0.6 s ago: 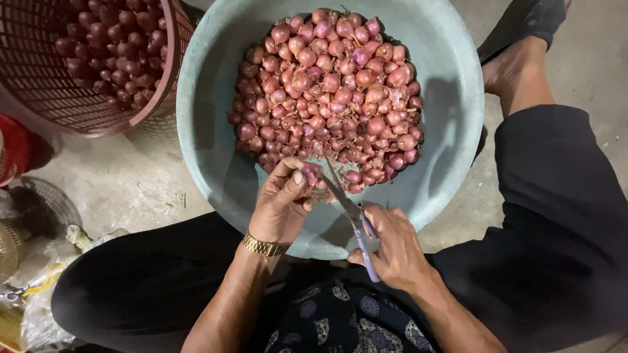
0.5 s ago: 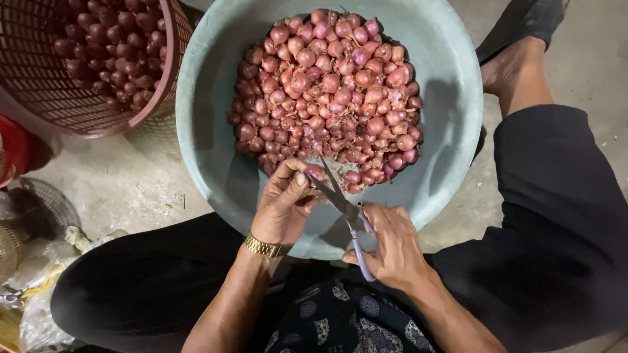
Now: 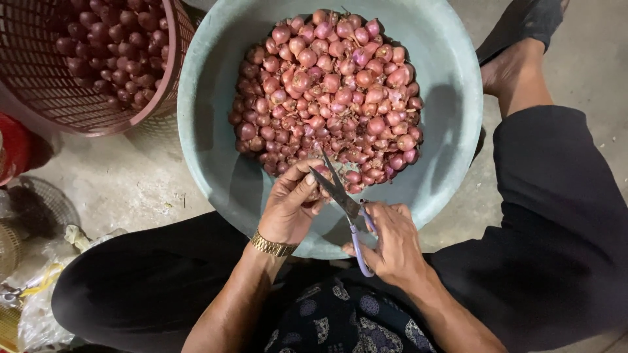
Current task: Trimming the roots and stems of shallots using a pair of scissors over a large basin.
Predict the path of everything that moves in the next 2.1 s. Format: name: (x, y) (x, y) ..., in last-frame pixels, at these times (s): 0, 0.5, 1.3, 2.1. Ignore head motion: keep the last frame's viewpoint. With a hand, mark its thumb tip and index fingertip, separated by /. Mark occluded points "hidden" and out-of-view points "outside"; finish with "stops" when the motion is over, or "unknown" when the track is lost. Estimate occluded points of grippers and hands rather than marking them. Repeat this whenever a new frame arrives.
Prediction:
purple-handled scissors: (352, 210) (358, 210) hidden (399, 239)
left hand: (312, 176)/(318, 164) (314, 175)/(311, 163) (289, 141)/(281, 139) (317, 213)/(310, 179)
right hand: (339, 248)/(361, 221) (343, 242)/(365, 224) (595, 33)/(544, 43) (392, 286)/(391, 283)

